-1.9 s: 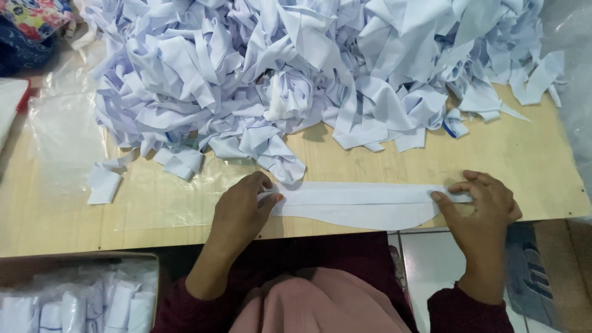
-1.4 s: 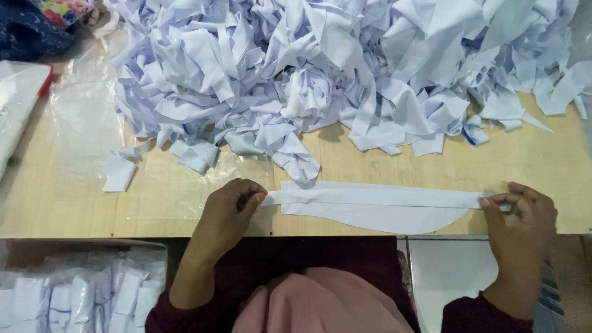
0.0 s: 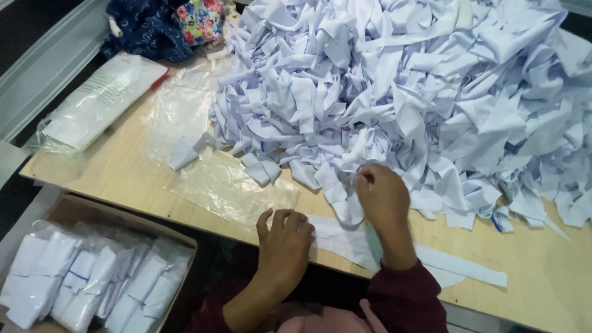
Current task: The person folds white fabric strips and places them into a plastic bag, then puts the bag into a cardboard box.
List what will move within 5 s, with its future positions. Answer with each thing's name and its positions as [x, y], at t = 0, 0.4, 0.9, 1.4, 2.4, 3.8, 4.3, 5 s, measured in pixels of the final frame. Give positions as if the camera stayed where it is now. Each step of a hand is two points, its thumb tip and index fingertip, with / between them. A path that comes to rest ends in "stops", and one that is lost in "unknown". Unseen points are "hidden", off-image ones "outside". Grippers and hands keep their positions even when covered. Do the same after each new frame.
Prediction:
tapered white fabric strip: [356, 180] [421, 174] [343, 189] [384, 193] [473, 198] [569, 229] [589, 236] [412, 247]
left hand: [309, 236]/[309, 236] [326, 213]/[324, 208] [336, 159]/[330, 158] [347, 190]/[356, 180] [395, 183]/[414, 177] [440, 252]/[439, 249] [463, 270]/[471, 258] [326, 225]/[327, 226]
right hand: [363, 177]/[361, 176] [433, 171]/[435, 169] [379, 218]/[378, 211] [410, 198]/[409, 195] [539, 190]/[554, 177] unknown

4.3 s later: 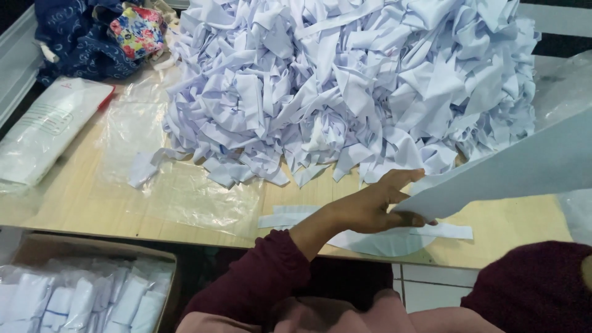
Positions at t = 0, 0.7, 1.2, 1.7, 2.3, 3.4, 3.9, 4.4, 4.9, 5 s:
tapered white fabric strip: [513, 171] [376, 216] [368, 216] [369, 220] [376, 218] [376, 218] [376, 218] [376, 218] hidden hidden
white fabric strip: hidden hidden hidden hidden [243, 145] [353, 231] [406, 242] [441, 189] [395, 208] [392, 206]
left hand: [420, 227]/[427, 215] [294, 212]/[296, 212] [290, 208]/[283, 199] [280, 214]/[286, 192] [235, 150]/[234, 137] [332, 219]/[339, 209] [328, 198]/[333, 190] [373, 246]/[379, 232] [376, 212]/[388, 201] [378, 210]/[389, 199]

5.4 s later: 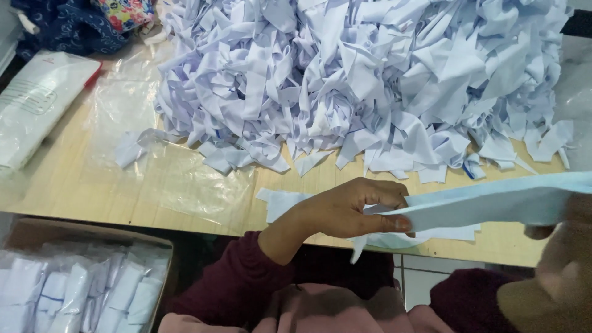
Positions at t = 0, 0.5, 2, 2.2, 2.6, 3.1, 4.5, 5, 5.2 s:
white fabric strip: [490, 203] [462, 211] [377, 213] stops
long white fabric strip: hidden hidden hidden hidden hidden [275, 150] [323, 163] [366, 223] [424, 243]
left hand: [402, 228]/[412, 227] [345, 212]/[344, 221] [285, 200]/[287, 185] [310, 213]/[312, 188] [317, 204]/[312, 179] [266, 142]/[266, 134] [345, 193]/[335, 198] [335, 187]/[343, 180] [329, 182]/[331, 181]

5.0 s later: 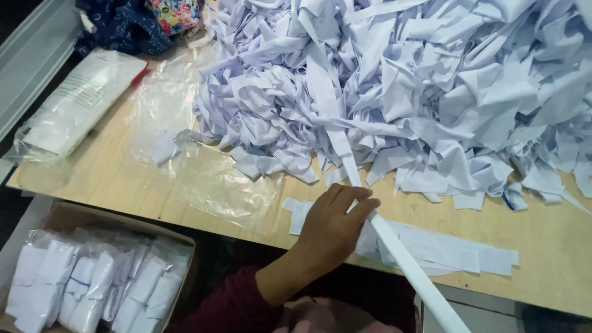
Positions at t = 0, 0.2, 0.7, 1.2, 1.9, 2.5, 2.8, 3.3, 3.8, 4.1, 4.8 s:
long white fabric strip: [393, 245] [457, 275] [394, 174] [391, 182] [384, 208] [403, 248] [412, 252] [408, 241] [403, 242] [401, 241] [422, 244]
left hand: [364, 205]/[374, 200] [358, 200]/[361, 199] [323, 205]/[315, 180] [325, 192]/[325, 197] [282, 193]/[291, 190] [297, 195]/[298, 201] [295, 190]/[294, 199] [289, 210]/[290, 206] [272, 209]/[286, 194] [276, 207]/[280, 202] [299, 216]/[302, 201]

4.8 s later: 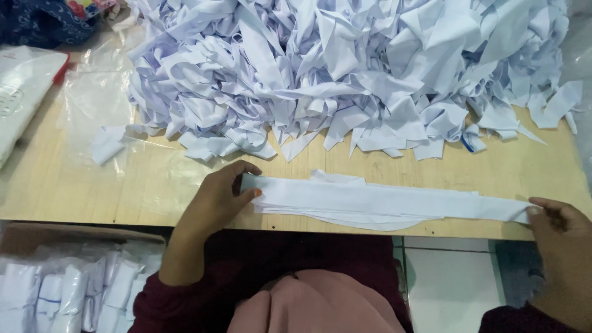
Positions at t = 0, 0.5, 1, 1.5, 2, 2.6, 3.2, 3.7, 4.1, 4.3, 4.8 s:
stack of white fabric strips: [368, 213] [368, 213] [368, 213] [367, 199] [375, 200] [363, 199] [309, 194] [304, 195] [309, 193] [310, 194] [327, 191]
long white fabric strip: [384, 200] [390, 199] [387, 199] [371, 196] [376, 197] [362, 196] hidden hidden hidden hidden hidden
left hand: [256, 191]/[257, 176] [255, 194]/[253, 173] [240, 180]/[242, 170] [263, 190]/[262, 172] [264, 193]/[263, 187] [267, 190]/[264, 182] [253, 173]/[262, 174] [261, 183]/[264, 162] [247, 199]/[254, 170] [246, 204]/[245, 193] [276, 183]/[282, 176]
right hand: [536, 209]/[533, 200] [540, 205]/[542, 197] [531, 205]/[530, 198] [479, 201]/[475, 187] [494, 204]/[509, 205] [458, 203]/[480, 200] [342, 191]/[350, 176] [371, 197]/[376, 192] [366, 197]/[374, 193] [372, 195]/[381, 187] [372, 195]/[384, 179]

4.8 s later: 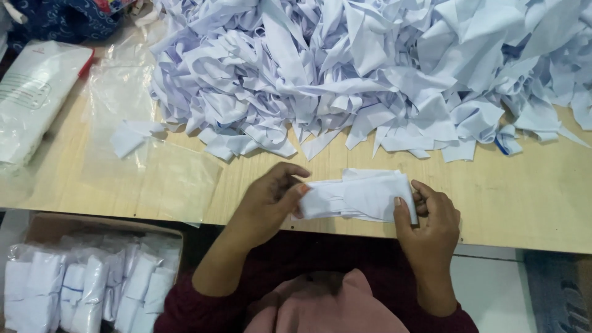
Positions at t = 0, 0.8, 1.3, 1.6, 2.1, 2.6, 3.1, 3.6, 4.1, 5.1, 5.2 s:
stack of white fabric strips: [356, 197] [360, 196] [352, 198] [337, 199] [350, 197] [376, 196] [382, 196] [377, 194] [393, 193] [403, 192] [400, 195]
left hand: [300, 187]/[306, 179] [300, 212]/[291, 222] [288, 198]/[297, 195] [303, 208]/[295, 189] [311, 209]/[305, 190] [321, 203]/[317, 186] [333, 207]/[325, 197] [335, 197]/[329, 177] [330, 167]/[338, 170] [355, 185]/[371, 192] [361, 177]/[371, 192]
right hand: [399, 201]/[413, 185] [292, 216]/[307, 211] [306, 228]/[306, 222] [363, 202]/[368, 189] [393, 184]/[403, 182] [422, 186]/[432, 178] [424, 186]/[433, 177] [395, 198]/[412, 187] [345, 209]/[345, 202] [352, 220]/[351, 207] [355, 217]/[358, 202]

